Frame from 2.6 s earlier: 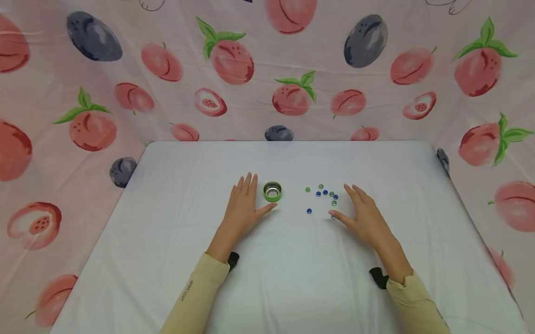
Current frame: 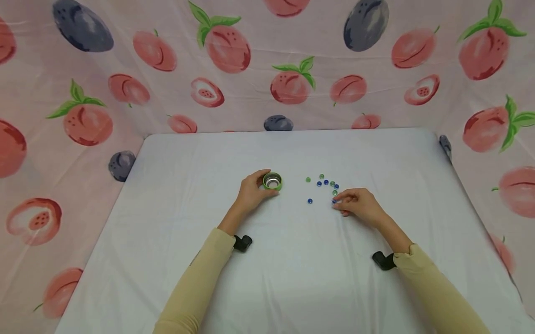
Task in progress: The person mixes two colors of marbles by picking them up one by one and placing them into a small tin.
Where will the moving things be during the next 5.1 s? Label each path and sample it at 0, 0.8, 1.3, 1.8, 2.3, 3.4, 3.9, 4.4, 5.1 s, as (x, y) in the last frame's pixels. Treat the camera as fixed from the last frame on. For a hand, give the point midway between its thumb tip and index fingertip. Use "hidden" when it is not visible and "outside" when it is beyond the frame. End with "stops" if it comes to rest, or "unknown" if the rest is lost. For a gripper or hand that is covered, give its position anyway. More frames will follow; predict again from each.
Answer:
blue glass marble: (334, 200) (321, 191) (310, 183) (298, 178) (286, 177) (269, 186) stops
right hand: (324, 203) (313, 192) (301, 185) (288, 180) (276, 178) (270, 180) (278, 182) (290, 187) (298, 196)

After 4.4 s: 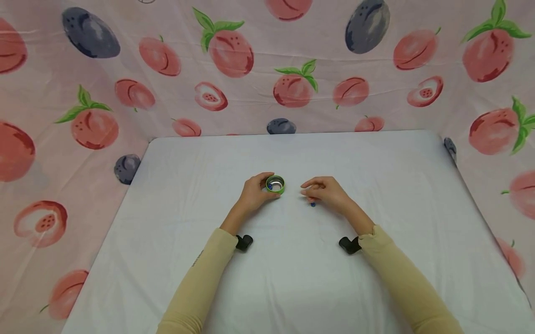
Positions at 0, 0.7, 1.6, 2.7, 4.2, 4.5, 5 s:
blue glass marble: (313, 204) (313, 204) (313, 204) (305, 191) (283, 182) (281, 182) (276, 189)
right hand: (293, 190) (301, 199) (301, 205) (297, 193) (274, 183) stops

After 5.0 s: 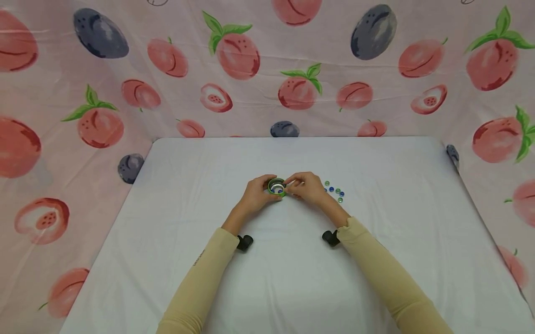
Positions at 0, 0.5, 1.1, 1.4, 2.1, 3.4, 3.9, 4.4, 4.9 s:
green glass marble: (340, 199) hidden hidden hidden hidden (339, 198) (330, 189) (319, 185) (307, 182)
right hand: (277, 186) (285, 188) (301, 193) (311, 194) (327, 198) (330, 197) (322, 189) (310, 185) (296, 182)

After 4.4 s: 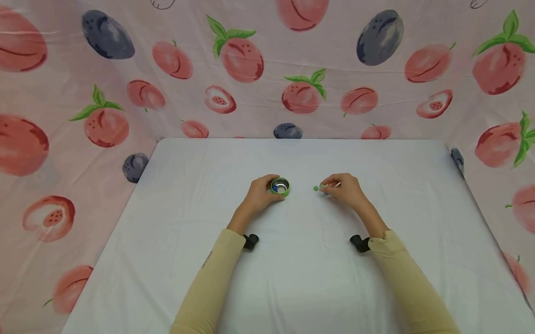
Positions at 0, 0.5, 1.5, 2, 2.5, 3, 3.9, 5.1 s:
green glass marble: (322, 187) (310, 184) (290, 183) (288, 184) (286, 185) (282, 189) hidden hidden
right hand: (312, 187) (299, 184) (281, 183) (279, 185) (278, 185) (287, 186) (315, 188) (334, 194)

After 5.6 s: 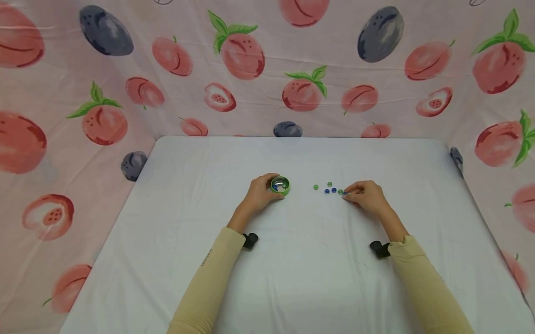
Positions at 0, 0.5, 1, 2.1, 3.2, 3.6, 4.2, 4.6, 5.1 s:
blue glass marble: (344, 194) (344, 190) (342, 185) (316, 179) (291, 181) (286, 183) hidden hidden hidden
right hand: (335, 194) (335, 191) (333, 187) (306, 181) (281, 182) (278, 185) (281, 184) (291, 183) (310, 183)

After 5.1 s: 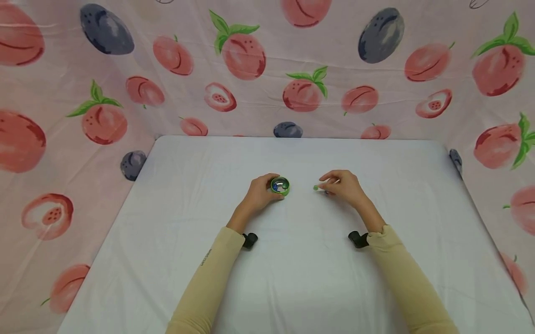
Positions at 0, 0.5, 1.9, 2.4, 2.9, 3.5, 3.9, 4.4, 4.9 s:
green glass marble: hidden hidden (340, 192) (336, 188) (327, 183) (308, 180) (297, 180) (289, 182) (286, 183)
right hand: (311, 183) (322, 186) (329, 191) (326, 187) (316, 182) (298, 180) (287, 181) (279, 183) (275, 186)

